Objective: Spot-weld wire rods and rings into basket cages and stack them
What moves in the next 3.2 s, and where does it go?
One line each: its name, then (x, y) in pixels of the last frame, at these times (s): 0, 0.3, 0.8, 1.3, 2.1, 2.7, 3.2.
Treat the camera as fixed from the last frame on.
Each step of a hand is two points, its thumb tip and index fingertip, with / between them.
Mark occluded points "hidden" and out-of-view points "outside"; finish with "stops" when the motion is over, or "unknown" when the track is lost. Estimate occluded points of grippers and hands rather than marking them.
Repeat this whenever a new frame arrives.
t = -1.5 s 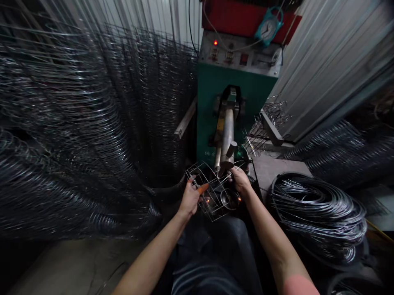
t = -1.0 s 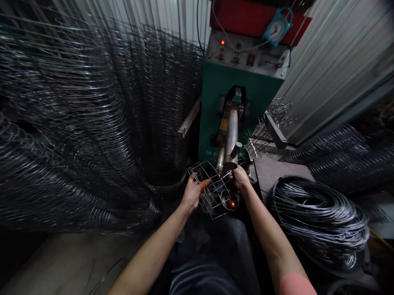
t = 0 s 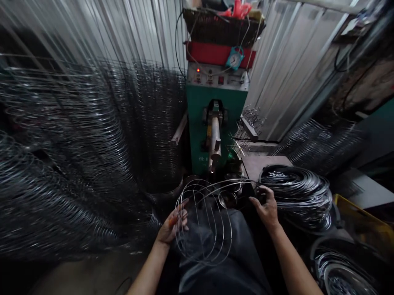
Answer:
round wire basket cage: (206, 220) (205, 226) (206, 242) (211, 245) (214, 238) (215, 235) (220, 227)
left hand: (179, 215)/(187, 200) (172, 209)/(170, 193) (194, 168)/(200, 162) (198, 182)/(204, 175) unknown
right hand: (252, 196)/(258, 189) (246, 193)/(242, 184) (228, 173)/(225, 170) (221, 181)/(217, 176) (223, 178)/(216, 172) (221, 176)/(216, 173) (220, 174)/(216, 176)

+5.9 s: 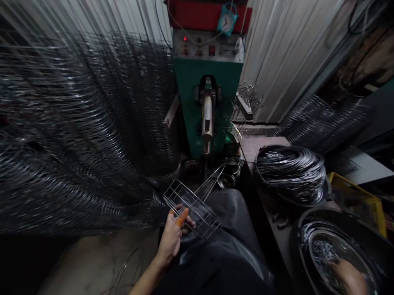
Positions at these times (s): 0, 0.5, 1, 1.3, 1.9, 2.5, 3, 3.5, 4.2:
round wire basket cage: (193, 206) (194, 188) (199, 190) (193, 194) (192, 191) (194, 190) (191, 183) (190, 180) (188, 177)
short wire rod: hidden hidden (298, 220) (227, 178) (216, 170) (212, 164) (208, 158) (208, 155) hidden
left hand: (186, 211)/(183, 207) (193, 198)/(185, 192) (194, 195)/(187, 190) (188, 199)/(182, 193) (188, 197)/(183, 190) (187, 193)/(184, 189) (185, 184)/(181, 182) (185, 178)/(180, 176) (183, 178)/(178, 175)

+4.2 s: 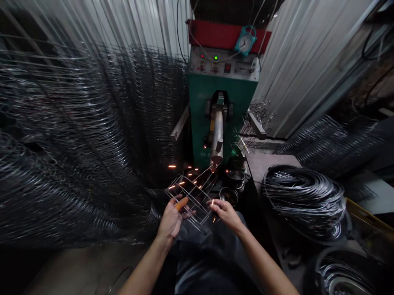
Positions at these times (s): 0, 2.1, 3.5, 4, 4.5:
round wire basket cage: (192, 199) (193, 219) (195, 227) (193, 233) (193, 225)
short wire rod: hidden hidden (222, 198) (218, 200) (217, 189)
left hand: (186, 201)/(181, 196) (169, 221)/(174, 215) (174, 226)/(173, 213) (217, 210)/(213, 201) (214, 199)/(210, 194)

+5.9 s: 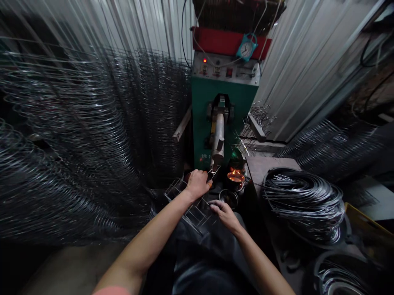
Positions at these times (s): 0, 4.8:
round wire basket cage: (192, 205) outside
left hand: (211, 180)/(206, 179) (149, 227)/(148, 224)

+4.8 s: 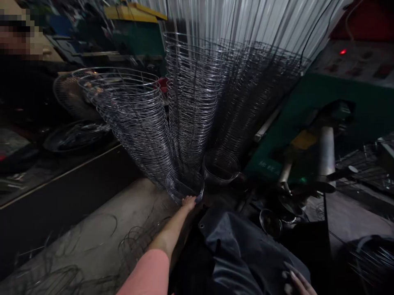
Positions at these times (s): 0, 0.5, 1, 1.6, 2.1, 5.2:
open wire basket frame: (186, 187) (195, 183) (279, 246) (305, 257) (306, 258) hidden
left hand: (198, 204)/(197, 200) (191, 176)/(194, 172) (278, 221)/(282, 202) (288, 250)/(277, 220) (270, 228)/(270, 224) unknown

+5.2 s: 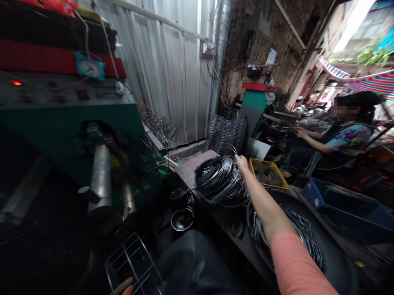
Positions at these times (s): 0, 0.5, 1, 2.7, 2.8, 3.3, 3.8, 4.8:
open wire basket frame: hidden hidden hidden hidden outside (96, 272) (96, 267) (103, 257)
large thin wire ring: (223, 174) (224, 159) (230, 154) (180, 253) (178, 247) (143, 210) (150, 211) (141, 208)
right hand: (234, 157)/(234, 159) (231, 139)/(231, 141) (238, 134)/(238, 133) (181, 217)/(176, 215) (174, 212)/(174, 208) (149, 206)/(150, 206) (157, 205)/(158, 205) (140, 207)/(142, 208)

